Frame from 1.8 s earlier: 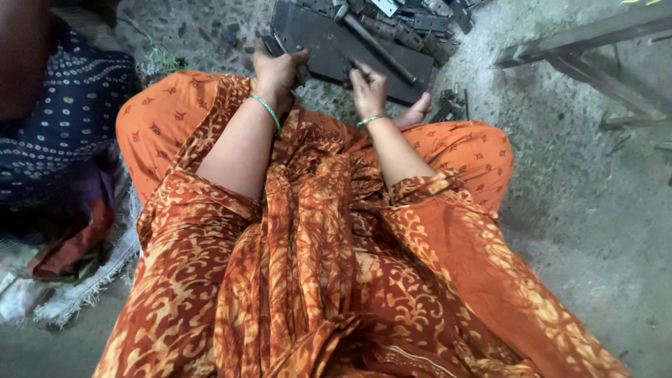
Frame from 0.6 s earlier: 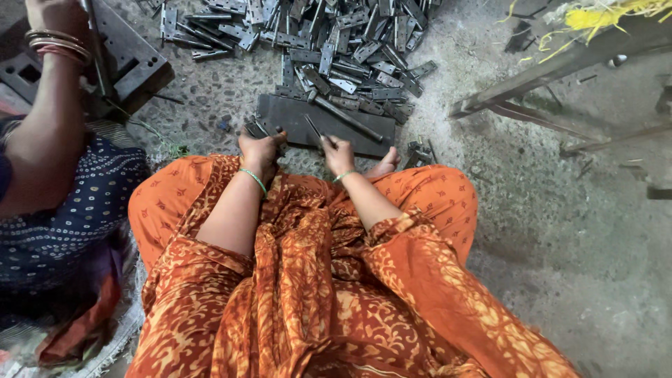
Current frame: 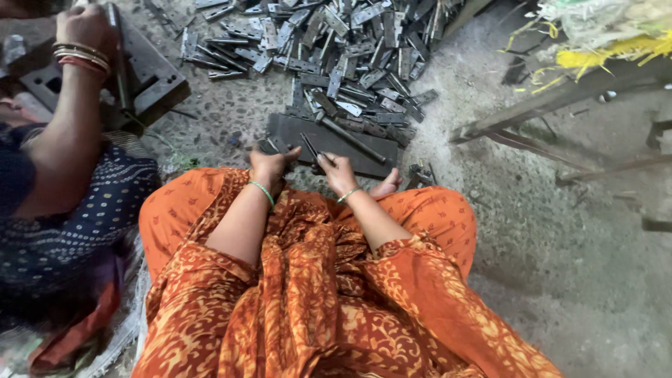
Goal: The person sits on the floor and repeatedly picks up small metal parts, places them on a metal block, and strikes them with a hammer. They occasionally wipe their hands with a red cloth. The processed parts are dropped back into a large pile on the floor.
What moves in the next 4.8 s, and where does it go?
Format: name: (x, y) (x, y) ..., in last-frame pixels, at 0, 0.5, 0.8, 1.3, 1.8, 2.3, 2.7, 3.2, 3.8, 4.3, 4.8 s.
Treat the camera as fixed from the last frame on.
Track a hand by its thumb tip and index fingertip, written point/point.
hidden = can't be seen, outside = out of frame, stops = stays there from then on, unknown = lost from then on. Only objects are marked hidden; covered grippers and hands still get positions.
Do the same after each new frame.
stack of metal hinges: (272, 148) (281, 143) (281, 143) (282, 143) (288, 159) (287, 165) (288, 161) (281, 142) (288, 143) (290, 137) (294, 141)
metal hinge with loose pin: hidden hidden hidden hidden hidden hidden (402, 129) (356, 118) (335, 149) (314, 142) (318, 148)
left hand: (298, 150)/(270, 139) (303, 149)/(270, 136) (303, 150)/(278, 132) (299, 152)/(277, 135) (288, 148)/(290, 144) (284, 153)/(287, 149) (280, 146)/(293, 141) (290, 136)/(288, 130) (305, 139)/(294, 131) (313, 140)/(278, 124) (318, 144)/(289, 123)
right hand: (316, 155)/(312, 154) (313, 158)/(312, 150) (318, 157)/(317, 150) (326, 153)/(322, 154) (341, 129)/(349, 128) (386, 153)/(399, 137) (402, 130)/(404, 123) (351, 135)/(350, 111) (334, 148)/(335, 141) (323, 148)/(320, 139) (329, 147)/(324, 145)

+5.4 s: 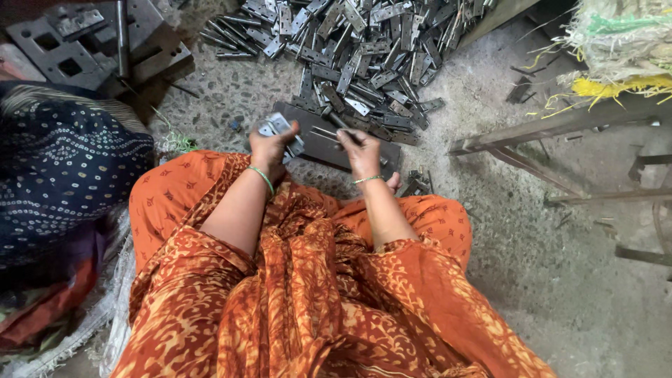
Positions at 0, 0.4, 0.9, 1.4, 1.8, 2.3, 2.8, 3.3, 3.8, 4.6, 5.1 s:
bolt-shaped steel hammer: (344, 127) (344, 127) (349, 133) (329, 134) (326, 138) (327, 139) (329, 198) (329, 198) (329, 198) (329, 198) (317, 179)
stack of metal hinges: (280, 133) (268, 132) (272, 131) (269, 127) (265, 128) (259, 137) (263, 136) (281, 131) (273, 130) (272, 131) (275, 122)
dark metal hinge: hidden hidden hidden hidden hidden hidden hidden (370, 128) (331, 132) (298, 141) (298, 141)
left hand: (296, 125)/(277, 118) (284, 119)/(265, 115) (286, 118)/(268, 116) (280, 115)/(262, 111) (281, 118)/(262, 112) (275, 128)/(264, 121) (280, 129)/(263, 122) (297, 122)/(266, 116) (290, 120)/(268, 114) (288, 119)/(263, 115) (289, 111)/(263, 105)
right hand: (337, 134)/(337, 131) (319, 158)/(314, 140) (364, 152)/(366, 144) (342, 154)/(347, 148) (333, 152)/(342, 153) (334, 154)/(345, 150) (401, 182)/(412, 175) (386, 146)/(386, 132) (347, 162)/(346, 139) (338, 170)/(330, 161) (337, 177)/(333, 175)

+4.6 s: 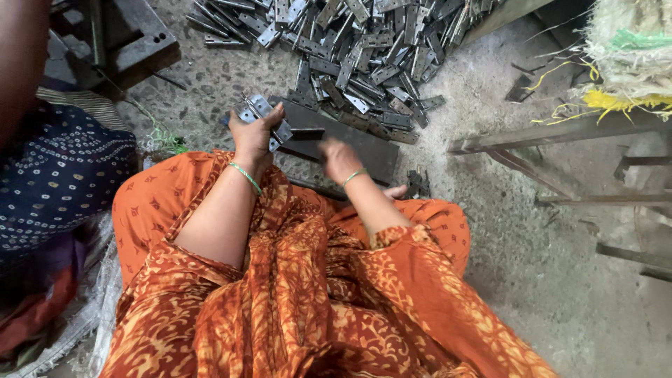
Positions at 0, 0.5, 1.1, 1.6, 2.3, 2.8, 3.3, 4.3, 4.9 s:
bolt-shaped steel hammer: (320, 190) (309, 169) (303, 150) (321, 127) (312, 129) (326, 118) (320, 112) (326, 138) (326, 109)
stack of metal hinges: (262, 119) (266, 110) (261, 102) (255, 105) (256, 105) stops
left hand: (280, 108)/(253, 102) (281, 99)/(253, 90) (275, 90)/(255, 85) (270, 92)/(249, 87) (271, 92)/(250, 89) (274, 94)/(249, 89) (274, 100)/(249, 96) (272, 99)/(250, 93) (274, 95)/(251, 91)
right hand: (330, 160)/(322, 150) (329, 166)/(325, 165) (327, 161)/(328, 146) (325, 149)/(332, 146) (321, 148)/(330, 148) (320, 143)/(340, 134) (312, 144)/(325, 137) (337, 153)/(341, 143) (339, 140)/(342, 116)

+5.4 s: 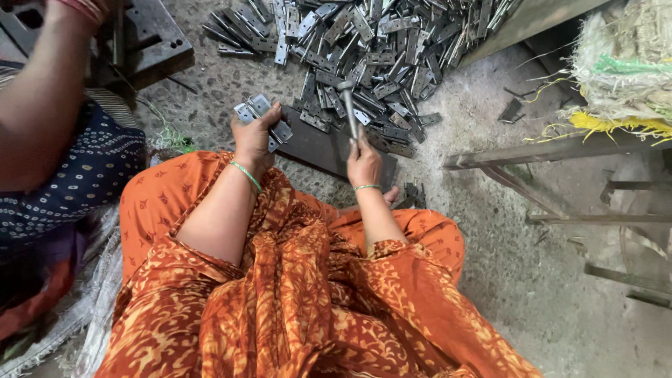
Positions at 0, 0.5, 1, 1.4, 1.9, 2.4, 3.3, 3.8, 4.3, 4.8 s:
bolt-shaped steel hammer: (351, 113) (368, 99) (382, 114) stops
stack of metal hinges: (262, 119) (271, 126) (271, 130) (276, 135) (283, 133) (283, 131) (282, 129) (277, 124) stops
steel hinge: hidden hidden hidden hidden hidden hidden (376, 133) (337, 146) (351, 141) (339, 151)
left hand: (278, 106)/(265, 104) (286, 120)/(269, 110) (290, 129)/(271, 116) (274, 111)/(276, 111) (258, 104)/(282, 113) (292, 125)/(292, 121) (290, 118)/(295, 114) (285, 112)/(290, 111) (292, 114)/(287, 107) (292, 112)/(288, 107)
right hand: (353, 142)/(359, 124) (371, 134)/(378, 118) (359, 135)/(359, 118) (314, 144)/(314, 126) (339, 117)/(339, 117) (344, 131)/(345, 126) (376, 131)/(381, 119) (347, 147)/(344, 142) (344, 146)/(351, 134) (344, 154)/(357, 140)

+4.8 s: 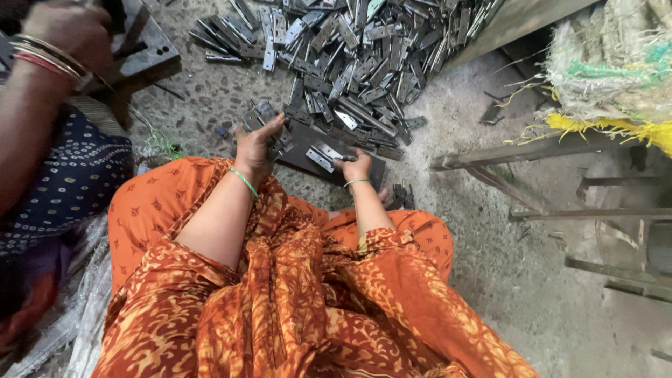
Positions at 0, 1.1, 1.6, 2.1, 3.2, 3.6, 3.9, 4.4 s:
stack of metal hinges: (268, 127) (278, 136) (273, 140) (260, 144) (262, 139) (263, 139) (268, 132) (271, 133)
steel hinge: (326, 156) (328, 115) hidden hidden hidden hidden hidden hidden
long steel hinge: hidden hidden hidden (334, 144) (336, 122) (327, 132) (321, 142) (298, 147)
left hand: (280, 118)/(276, 113) (263, 108)/(281, 111) (261, 119)/(278, 121) (260, 131)/(271, 126) (268, 126)/(271, 124) (271, 128)/(274, 123) (280, 127)/(276, 120) (291, 131)/(283, 123)
right hand: (331, 159)/(343, 145) (334, 134)/(347, 122) (323, 142)/(326, 126) (335, 153)/(343, 141) (340, 134)/(335, 129) (329, 138)/(329, 136) (326, 138)/(324, 136) (299, 149)/(297, 140)

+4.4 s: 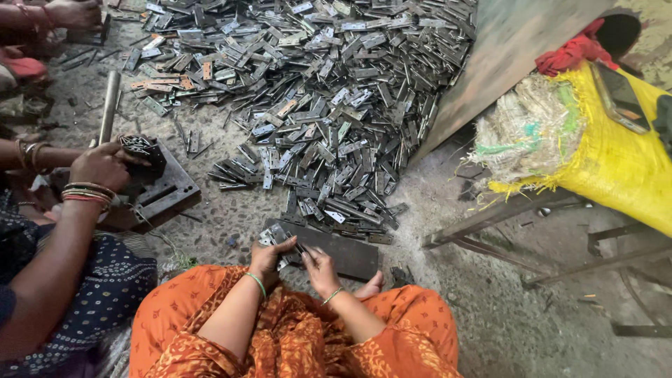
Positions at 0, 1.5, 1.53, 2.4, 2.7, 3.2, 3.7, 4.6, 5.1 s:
bolt-shaped steel hammer: (357, 211) (357, 211) (357, 211) (357, 211) (357, 211) (357, 211) (330, 216) (312, 226) (327, 225)
stack of metal hinges: (277, 244) (273, 246) (272, 246) (279, 251) (274, 258) (296, 266) (293, 253) (314, 257) (315, 258)
long steel hinge: (303, 253) (295, 251) (294, 252) (316, 239) (285, 279) hidden hidden hidden hidden
left hand: (294, 239)/(287, 233) (290, 247)/(268, 230) (291, 247)/(270, 230) (283, 249)/(284, 242) (281, 258)/(288, 258) (306, 263)/(289, 254) (311, 260)/(295, 247) (321, 266)/(312, 244) (324, 266)/(314, 247)
right hand: (304, 254)/(302, 246) (306, 253)/(306, 248) (307, 252)/(307, 247) (328, 247)/(323, 239) (282, 277)/(289, 266) (355, 233)/(355, 214) (352, 243)/(355, 231) (338, 268)/(336, 277) (344, 272)/(339, 278)

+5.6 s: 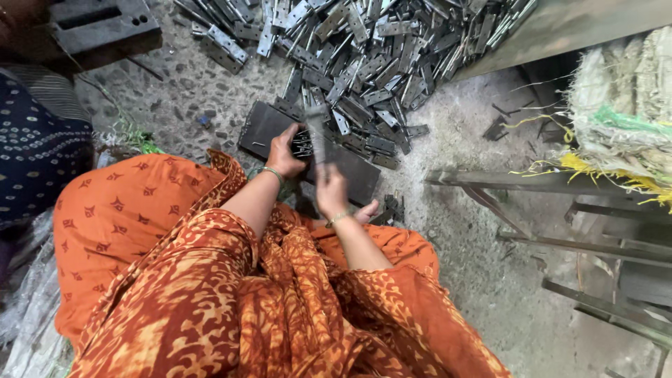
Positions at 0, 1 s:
bolt-shaped steel hammer: (317, 141) (331, 131)

